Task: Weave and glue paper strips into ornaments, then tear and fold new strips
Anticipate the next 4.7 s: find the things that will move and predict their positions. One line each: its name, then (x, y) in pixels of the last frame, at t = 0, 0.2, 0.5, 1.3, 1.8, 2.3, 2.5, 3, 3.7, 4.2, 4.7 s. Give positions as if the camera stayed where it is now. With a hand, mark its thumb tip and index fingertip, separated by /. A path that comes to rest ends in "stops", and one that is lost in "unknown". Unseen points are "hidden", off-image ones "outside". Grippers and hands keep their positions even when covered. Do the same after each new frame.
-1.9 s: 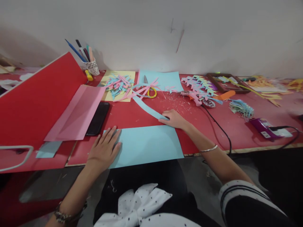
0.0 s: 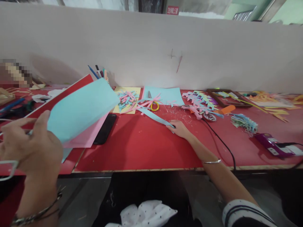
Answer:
long light blue paper strip: (156, 118) (155, 117) (156, 117) (159, 141) (161, 144) (159, 144) (158, 144) (154, 144) stops
large light blue paper sheet: (90, 122) (79, 115) (87, 124) stops
right hand: (166, 126)/(171, 131) (166, 126)/(171, 131) (167, 125)/(167, 128) (175, 134)/(170, 136) (153, 147)/(154, 150) (148, 147)/(150, 149) (148, 144)/(151, 148) (144, 145)/(147, 149) (145, 144)/(148, 150) (139, 147)/(141, 152) (139, 146)/(142, 151)

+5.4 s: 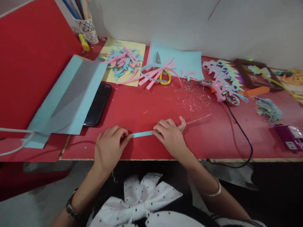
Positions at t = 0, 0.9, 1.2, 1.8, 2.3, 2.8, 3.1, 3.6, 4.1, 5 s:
long light blue paper strip: (163, 130) (166, 130) (166, 130) (164, 132) (151, 138) stops
left hand: (131, 133)/(126, 138) (156, 152)/(156, 138) (160, 153)/(154, 134) (153, 144)/(151, 131) (155, 138)/(152, 139) (163, 141)/(160, 141) (163, 139)/(157, 141) (160, 136)/(155, 138) (159, 138)/(154, 138) (167, 138)/(163, 138)
right hand: (152, 128)/(155, 133) (161, 127)/(163, 131) (166, 127)/(167, 131) (172, 127)/(173, 132) (172, 135)/(170, 139) (173, 141)/(170, 142) (176, 140)/(174, 141) (177, 137)/(178, 142) (177, 134)/(179, 140) (183, 137)/(183, 142)

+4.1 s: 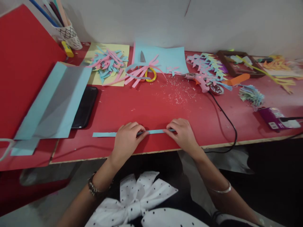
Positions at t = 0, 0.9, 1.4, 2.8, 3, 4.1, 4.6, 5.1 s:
long light blue paper strip: (139, 133) (140, 133) (138, 133) (141, 132) (141, 131) (143, 132) (145, 132) (146, 131)
left hand: (148, 132)/(143, 133) (156, 131)/(153, 132) (156, 131)/(151, 132) (129, 130)/(125, 133) (130, 131)/(127, 133) (121, 133)/(119, 137) (130, 145)/(134, 135) (144, 152)/(142, 134)
right hand: (164, 127)/(167, 133) (170, 129)/(172, 133) (171, 128)/(173, 133) (180, 126)/(181, 132) (169, 127)/(166, 125) (141, 129)/(146, 133) (141, 128)/(145, 132) (147, 128)/(149, 132)

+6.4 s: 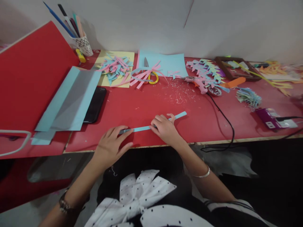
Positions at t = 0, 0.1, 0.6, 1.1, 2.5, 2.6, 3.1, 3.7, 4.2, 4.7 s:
long light blue paper strip: (147, 128) (148, 127) (148, 127) (147, 128) (149, 127) (148, 127) (149, 127) (149, 122) (148, 124) (138, 127)
left hand: (131, 141)/(133, 130) (135, 136)/(136, 128) (143, 127)/(140, 129) (136, 127)/(134, 130) (115, 130)/(118, 132) (110, 130)/(116, 131) (142, 131)/(145, 126) (143, 123)/(142, 124) (145, 125)/(142, 135) (136, 127)/(132, 136)
right hand: (150, 124)/(153, 128) (150, 124)/(153, 128) (149, 124)/(152, 128) (150, 126)/(154, 128) (184, 116)/(181, 118) (185, 116)/(181, 118) (153, 127)/(150, 127) (152, 122)/(149, 124) (148, 125)/(148, 127) (166, 121)/(166, 125)

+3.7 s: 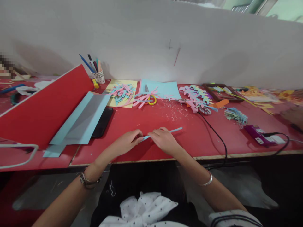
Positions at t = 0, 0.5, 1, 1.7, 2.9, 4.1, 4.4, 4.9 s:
long light blue paper strip: (148, 137) (147, 138) (138, 140) (144, 142) (159, 134) (145, 143) (134, 139) (138, 142)
left hand: (143, 138)/(142, 139) (144, 139)/(141, 149) (137, 140)/(133, 149) (140, 140)/(135, 150) (109, 136)/(110, 141) (131, 144)/(124, 153) (123, 144)/(119, 151) (127, 149)/(123, 156)
right hand: (151, 137)/(148, 139) (147, 139)/(147, 142) (162, 136)/(163, 139) (149, 141)/(150, 146) (169, 132)/(174, 137) (169, 141)/(170, 144) (197, 111)/(198, 110) (198, 111)/(199, 109)

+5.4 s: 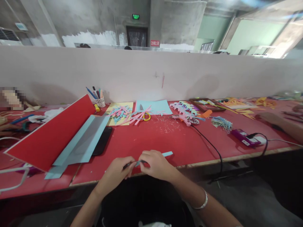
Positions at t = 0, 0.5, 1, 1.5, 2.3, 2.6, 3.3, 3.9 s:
long light blue paper strip: (139, 163) (124, 176) (131, 158) (147, 152) (155, 141) (143, 148) (145, 137) (143, 136)
left hand: (136, 162)/(130, 174) (118, 175)/(113, 187) (126, 159)/(121, 167) (144, 153)/(143, 156) (117, 144)/(118, 149) (141, 144)/(140, 142) (139, 138)/(139, 143) (138, 135)/(136, 141)
right hand: (140, 164)/(140, 167) (148, 165)/(148, 169) (175, 149)/(175, 152) (147, 153)/(149, 157) (166, 140)/(169, 143) (153, 143)/(154, 146) (150, 135)/(151, 138) (151, 135)/(152, 137)

